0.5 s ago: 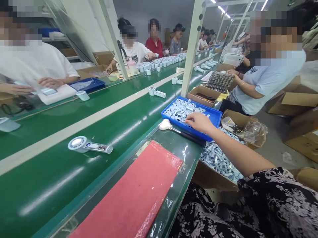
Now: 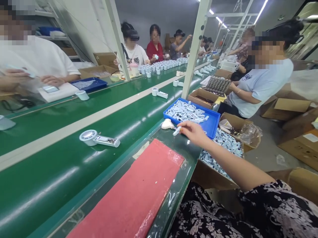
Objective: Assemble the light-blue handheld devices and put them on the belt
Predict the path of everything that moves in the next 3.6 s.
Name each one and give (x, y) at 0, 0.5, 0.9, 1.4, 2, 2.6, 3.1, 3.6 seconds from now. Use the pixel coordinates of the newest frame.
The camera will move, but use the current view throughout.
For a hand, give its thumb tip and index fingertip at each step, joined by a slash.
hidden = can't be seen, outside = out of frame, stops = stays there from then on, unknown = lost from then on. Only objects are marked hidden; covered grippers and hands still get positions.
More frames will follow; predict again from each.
light-blue handheld device: hidden (99, 206) (143, 178) (134, 189) (136, 184) (147, 191) (148, 190) (142, 183)
small light-blue plate with black button: (177, 131) (170, 163) (170, 163) (141, 184) (142, 179) (151, 186) (151, 187) hidden
right hand: (180, 128)/(177, 127) (174, 158)/(170, 153) (173, 164)/(172, 160) (145, 176)/(140, 178) (145, 178)/(144, 178) (149, 191)/(139, 187) (152, 191)/(142, 184) (173, 161)/(166, 151)

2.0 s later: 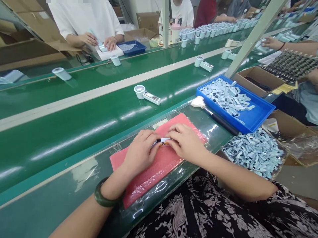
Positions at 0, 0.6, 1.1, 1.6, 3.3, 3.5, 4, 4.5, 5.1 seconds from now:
light-blue handheld device: (158, 141) (166, 150) (166, 150) (163, 143) (140, 99) stops
light-blue handheld device: hidden hidden hidden hidden hidden (24, 140) (161, 141) (150, 149) (148, 150)
small light-blue plate with black button: (163, 140) (169, 148) (169, 149) hidden hidden hidden hidden hidden hidden
small light-blue plate with black button: hidden hidden hidden hidden (177, 144) (176, 145) (179, 148) (160, 145) (155, 147)
left hand: (160, 142)/(162, 140) (163, 153)/(166, 150) (163, 153)/(166, 149) (151, 142)/(156, 140) unknown
right hand: (166, 140)/(165, 140) (167, 152)/(160, 145) (169, 153)/(162, 145) (195, 137)/(191, 125) (176, 147)/(173, 145) (176, 145)/(173, 146) (180, 149)/(176, 145) (165, 144)/(162, 142) (158, 146)/(160, 145)

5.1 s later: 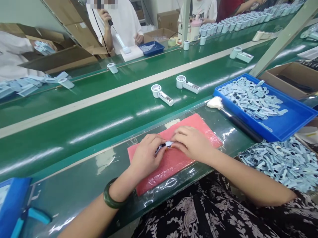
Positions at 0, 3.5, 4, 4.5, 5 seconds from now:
light-blue handheld device: (161, 146) (119, 97) stops
left hand: (165, 145)/(167, 144) (174, 143)/(176, 142) stops
right hand: (171, 143)/(172, 143) (169, 131)/(162, 131) (166, 131)/(161, 134) stops

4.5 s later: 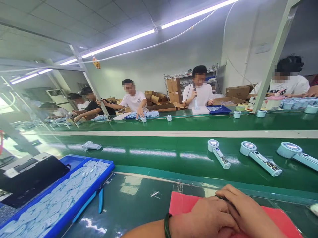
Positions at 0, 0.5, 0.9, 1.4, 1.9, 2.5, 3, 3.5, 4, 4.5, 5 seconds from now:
right hand: (224, 202)/(214, 200) (224, 201)/(214, 200) (224, 201)/(214, 199) (224, 196)/(215, 190) (223, 203)/(214, 200) (223, 200)/(214, 198) stops

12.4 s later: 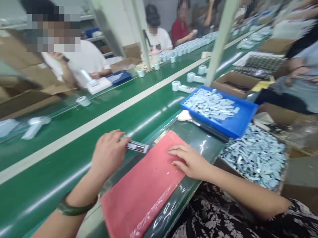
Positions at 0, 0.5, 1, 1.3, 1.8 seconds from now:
light-blue handheld device: (134, 146) (131, 121) stops
small light-blue plate with black button: hidden hidden hidden (195, 122) (163, 146)
left hand: (126, 143)/(130, 141) (139, 147)/(146, 138) (148, 173)/(157, 164) (146, 176)/(157, 167) (149, 176)/(159, 168)
right hand: (175, 161)/(168, 154) (233, 109)/(230, 106) (235, 108)/(233, 106) (199, 123)/(192, 118) (169, 146)/(161, 144)

